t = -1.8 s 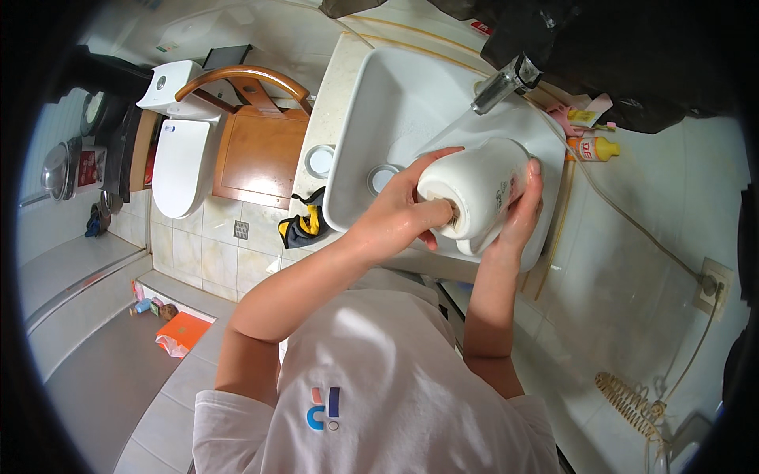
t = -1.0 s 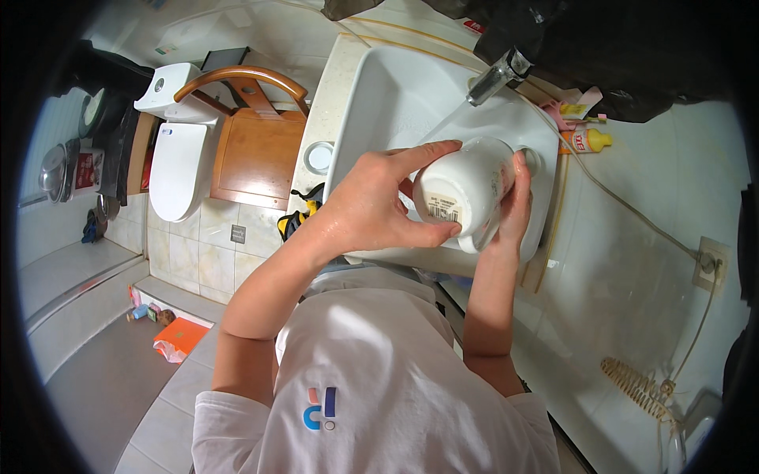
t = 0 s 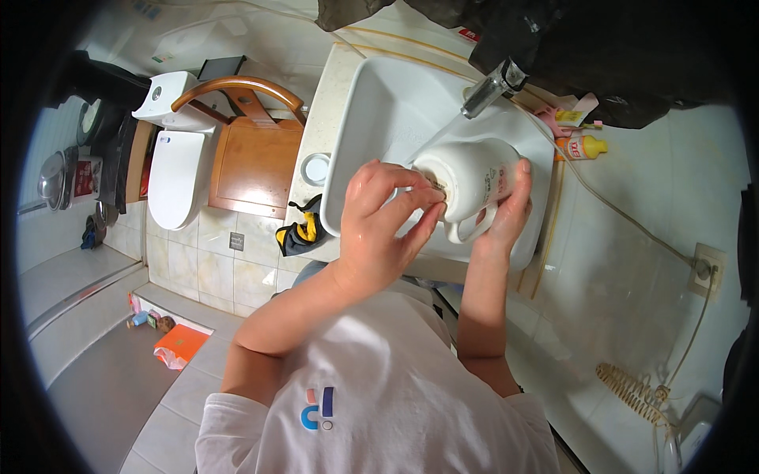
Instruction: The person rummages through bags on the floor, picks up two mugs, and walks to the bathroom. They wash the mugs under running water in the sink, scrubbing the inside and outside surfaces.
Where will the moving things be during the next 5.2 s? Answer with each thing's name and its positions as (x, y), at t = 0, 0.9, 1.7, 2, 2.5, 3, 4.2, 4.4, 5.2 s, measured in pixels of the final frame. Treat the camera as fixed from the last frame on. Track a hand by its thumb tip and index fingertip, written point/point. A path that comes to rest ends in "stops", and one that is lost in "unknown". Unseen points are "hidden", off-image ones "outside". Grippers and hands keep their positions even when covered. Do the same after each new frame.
white mug with red print: (467, 180) (471, 185) (466, 181) (467, 184) (475, 193) (447, 180) (437, 152) stops
left hand: (432, 211)/(434, 200) (438, 212)/(437, 193) (413, 188)/(412, 181) (367, 156)/(364, 153) (336, 125)/(332, 116) (414, 198)/(419, 154) (407, 163)/(405, 145) (413, 162)/(413, 144) (413, 142)/(417, 135)
right hand: (527, 165)/(504, 162) (530, 171)/(505, 163) (520, 172)/(499, 165) (517, 171)/(495, 157) (516, 180)/(486, 161) (497, 172)/(476, 162) (469, 154)/(455, 157) stops

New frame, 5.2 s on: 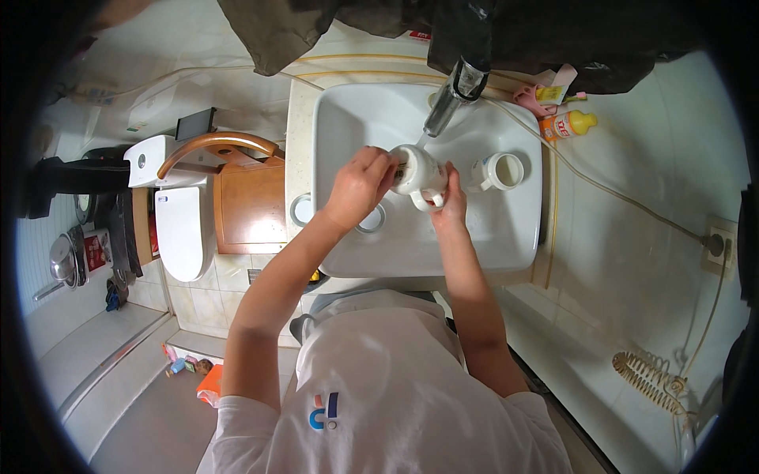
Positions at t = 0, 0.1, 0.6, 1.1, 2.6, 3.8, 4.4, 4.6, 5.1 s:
white mug with red print: (420, 173) (415, 174) (402, 165) stops
white mug with blue print: (500, 172) (500, 172) (500, 172) (500, 172) (491, 238) (492, 235) (498, 243) stops
left hand: (386, 170)/(388, 163) (376, 162)/(377, 159) (277, 176)/(281, 171) (309, 168)/(313, 161) (465, 269)/(452, 215) (439, 267)/(446, 262) (446, 272)/(448, 261) (453, 282)/(460, 265) (445, 279)/(446, 271)
right hand: (453, 163)/(439, 164) (453, 165)/(441, 169) (397, 172)/(413, 175) (471, 193)/(483, 187) (537, 225)/(509, 203) (546, 239)/(523, 214) (551, 248)/(537, 228) (553, 244)/(535, 223) (559, 253)/(538, 225)

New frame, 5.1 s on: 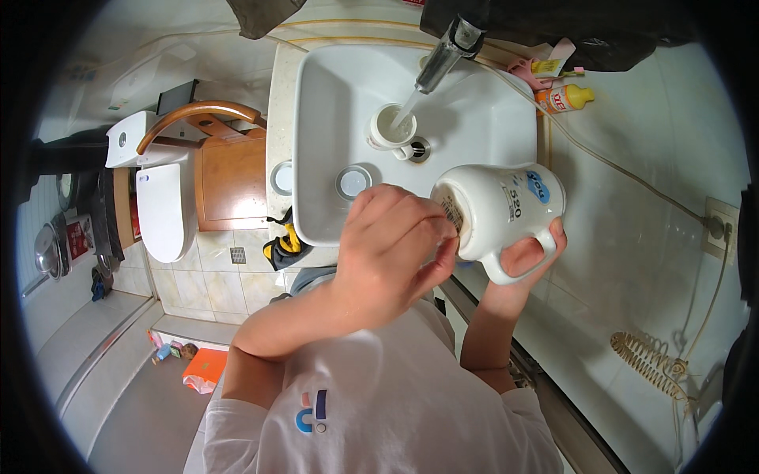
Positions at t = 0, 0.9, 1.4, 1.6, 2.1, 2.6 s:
white mug with blue print: (497, 211) (491, 213) (491, 210) (489, 211) (483, 209) (476, 212)
left hand: (439, 241)/(442, 230) (443, 245)/(448, 233) (444, 237)/(446, 216) (446, 247)/(454, 220) (438, 226)/(441, 216) (411, 203)/(410, 193)
right hand: (561, 220)/(537, 190) (553, 220)/(530, 190) (547, 219)/(526, 190) (551, 221)/(528, 190) (531, 222)/(509, 194) (527, 217)/(501, 189)

